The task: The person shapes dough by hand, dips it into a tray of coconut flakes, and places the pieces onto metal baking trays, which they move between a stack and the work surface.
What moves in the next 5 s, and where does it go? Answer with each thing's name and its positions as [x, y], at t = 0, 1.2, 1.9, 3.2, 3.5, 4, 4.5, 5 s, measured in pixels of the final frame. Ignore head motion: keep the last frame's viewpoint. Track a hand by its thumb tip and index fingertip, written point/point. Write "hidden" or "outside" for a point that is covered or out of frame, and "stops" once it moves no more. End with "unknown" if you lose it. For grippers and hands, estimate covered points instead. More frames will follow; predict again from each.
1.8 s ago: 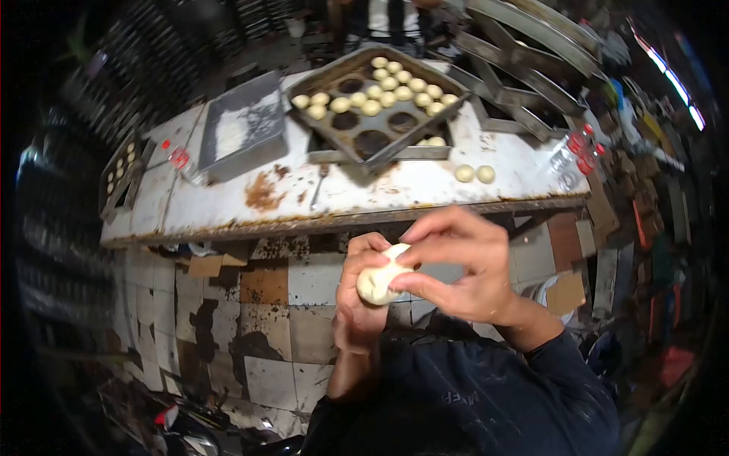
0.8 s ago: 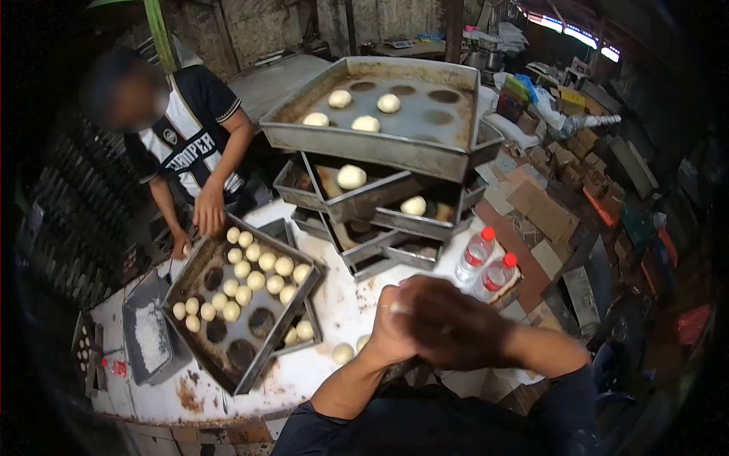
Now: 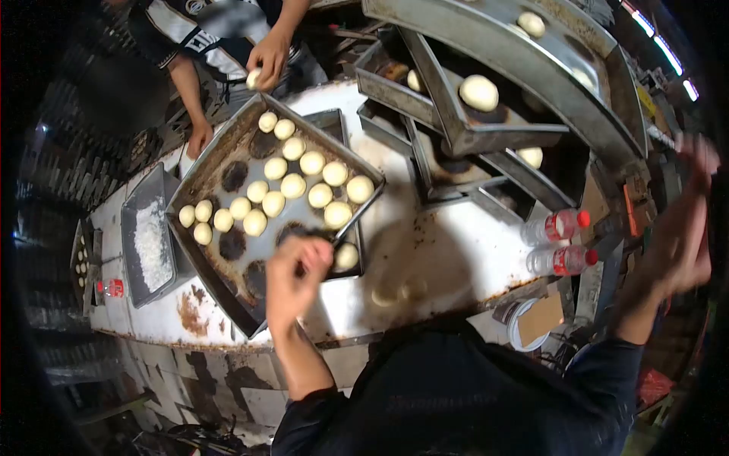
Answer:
pale dough ball: [412, 290] [611, 56] [582, 62] [582, 62] [582, 62] [582, 62] [582, 62] hidden
pale dough ball: [385, 294] hidden [536, 150] [589, 47] [589, 47] [589, 47] [589, 47] hidden
pale dough ball: [320, 195] [320, 195] [320, 195] [320, 195] [313, 201] [384, 390] [277, 394] [146, 343]
left hand: [324, 255]/[323, 254] [403, 304]/[397, 281] [604, 178]/[585, 118] [289, 199]/[284, 197] [334, 191]/[317, 189] [402, 400]/[382, 358] [291, 406]/[286, 374] [138, 348]/[145, 329]
right hand: [692, 194]/[691, 152] [606, 34]/[598, 32] unknown

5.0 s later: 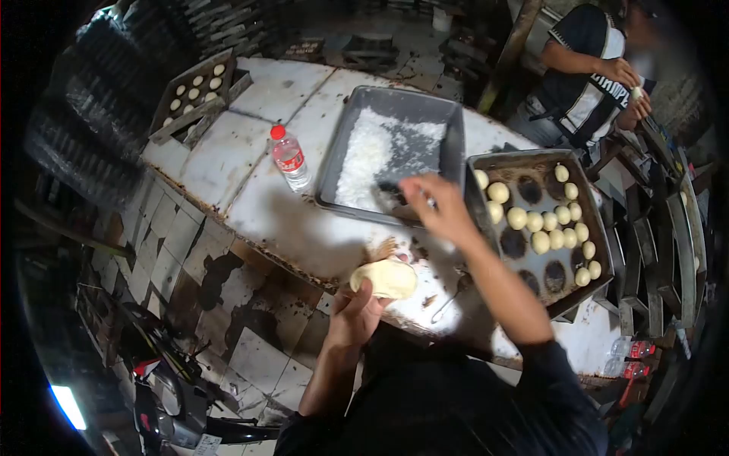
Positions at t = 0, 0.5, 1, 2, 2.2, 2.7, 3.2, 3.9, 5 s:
pale dough ball: [384, 279] [298, 261] [334, 206] [386, 183] [399, 172] [470, 269] [572, 364] [556, 364] [569, 350]
left hand: [363, 278]/[383, 257] [289, 255]/[282, 240] [322, 197]/[324, 184] [395, 171]/[384, 156] [418, 183]/[393, 154] [505, 274]/[502, 251] [602, 378]/[596, 369] [591, 378]/[587, 377] [605, 335]/[608, 316]
right hand: [410, 190]/[405, 181] [381, 169]/[379, 165] [391, 167]/[385, 165] [406, 167]/[406, 166] [414, 169]/[416, 161] [517, 261]/[519, 250] [610, 378]/[619, 371] [614, 399]/[625, 389] [586, 383]/[588, 372]

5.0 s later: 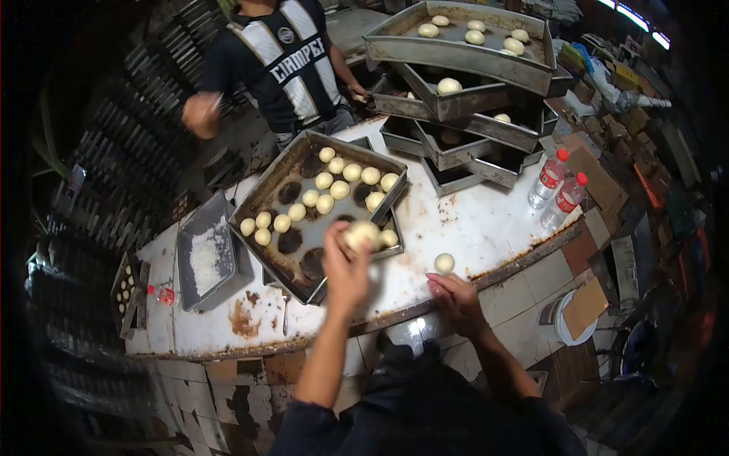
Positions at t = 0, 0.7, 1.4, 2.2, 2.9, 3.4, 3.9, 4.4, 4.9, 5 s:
pale dough ball: [362, 237] [233, 390] [183, 351] [175, 306] [193, 273] [182, 277] [162, 315] [184, 415] [237, 450] outside
left hand: [368, 237]/[349, 222] [234, 401]/[217, 370] [176, 352]/[183, 341] [169, 308]/[176, 302] [185, 273]/[194, 270] [183, 276]/[190, 271] [176, 320]/[158, 310] [186, 423]/[181, 414] [223, 455]/[245, 442] outside/[280, 447]
right hand: [435, 290]/[432, 276] [229, 382]/[227, 376] [181, 298]/[180, 295] [221, 275]/[219, 276] [194, 252]/[188, 252] [182, 288]/[175, 270] [162, 321]/[163, 313] [184, 414]/[183, 405] [240, 451]/[236, 443] outside/[280, 450]

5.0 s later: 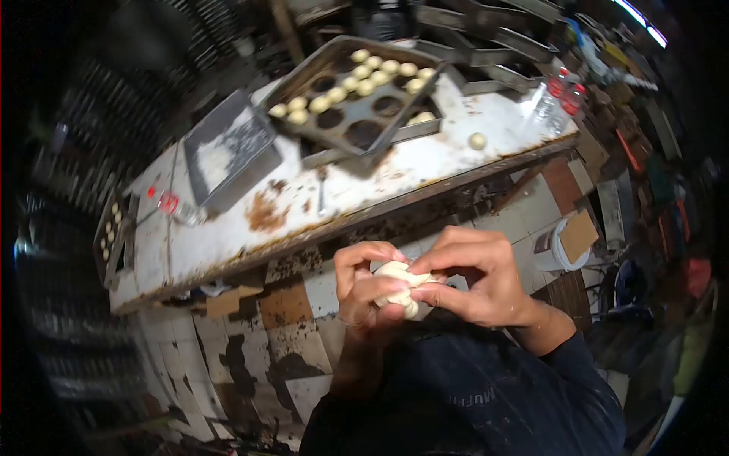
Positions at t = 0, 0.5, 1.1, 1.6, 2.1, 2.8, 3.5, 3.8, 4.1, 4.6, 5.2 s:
pale dough ball: [477, 141] [477, 141] hidden hidden hidden hidden hidden outside outside outside hidden
pale dough ball: [401, 286] [605, 186] [544, 85] outside outside outside outside outside outside outside hidden
pale dough ball: [416, 85] [416, 85] [416, 85] [416, 85] [414, 86] [411, 87] [417, 67] [413, 68] [410, 75] [469, 39] [517, 86]
left hand: [386, 318]/[406, 267] [618, 202]/[611, 191] [567, 76]/[557, 86] [531, 20]/[527, 7] [467, 8]/[449, 6] [417, 87]/[398, 90] [415, 77]/[393, 66] [415, 75]/[393, 72] [415, 80]/[402, 84] [471, 54]/[440, 37] [507, 107]/[488, 95]
right hand: [421, 298]/[414, 263] [612, 200]/[616, 186] [580, 95]/[579, 83] outside outside [578, 73]/[565, 66] [477, 135]/[477, 135] outside outside [536, 26]/[522, 12] [512, 93]/[497, 86]

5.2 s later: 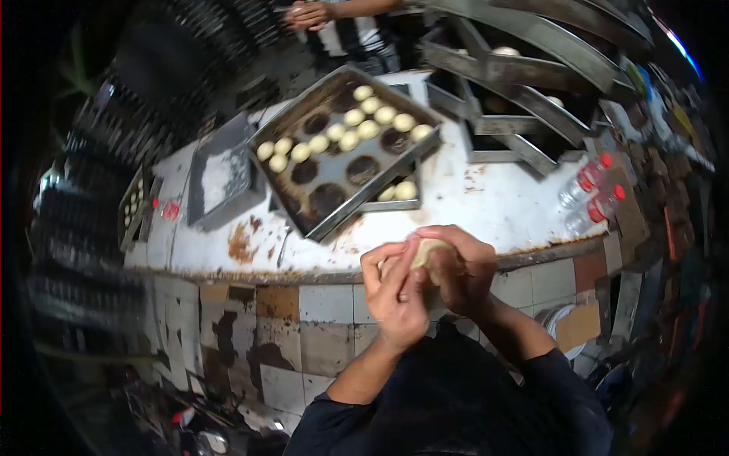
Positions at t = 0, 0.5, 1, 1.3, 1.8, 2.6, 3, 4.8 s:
pale dough ball: [428, 254] [192, 230] [170, 233] [168, 219] [177, 200] [176, 206] [165, 205] [437, 186]
left hand: [423, 265]/[409, 235] [223, 237]/[233, 233] [177, 240]/[183, 235] [173, 228]/[178, 224] [183, 209]/[190, 205] [182, 211]/[190, 203] [198, 215]/[183, 206] [462, 200]/[467, 195]
right hand: [433, 251]/[425, 227] [198, 213]/[201, 214] [226, 176]/[220, 174] [229, 182]/[226, 179] [221, 180]/[222, 181] [200, 197]/[199, 197] [190, 207]/[188, 199] [429, 246]/[411, 207]

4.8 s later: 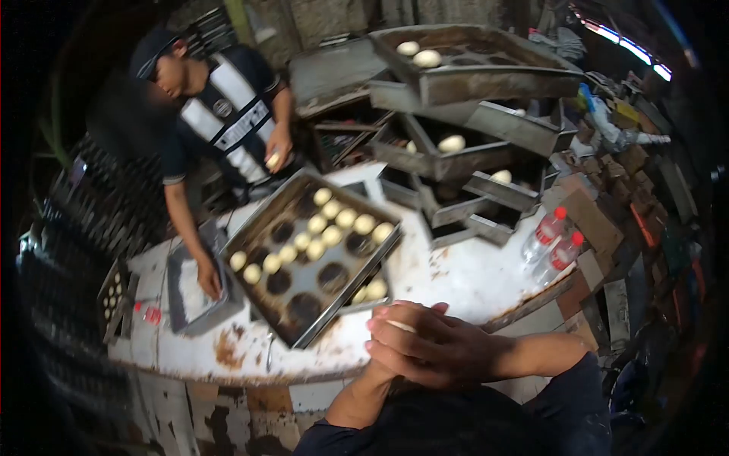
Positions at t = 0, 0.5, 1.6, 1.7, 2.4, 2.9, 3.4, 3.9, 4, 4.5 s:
pale dough ball: [400, 327] [500, 45] hidden hidden hidden hidden hidden hidden hidden hidden
pale dough ball: [271, 263] [271, 263] [302, 303] [323, 332] [228, 360] [169, 349] [161, 350] [165, 337] stops
left hand: [425, 314]/[429, 308] [472, 220]/[462, 187] [309, 315]/[282, 288] [317, 333]/[285, 298] [231, 364]/[231, 344] [164, 351]/[170, 340] [155, 350]/[160, 344] [158, 337]/[163, 331] stops
right hand: [403, 363]/[382, 341] [493, 33]/[496, 46] [335, 329]/[330, 311] [335, 335]/[328, 315] [220, 344]/[225, 342] [183, 300]/[183, 297] [204, 298]/[200, 295] [202, 300]/[196, 296] [204, 300]/[198, 297] [216, 296]/[213, 298]

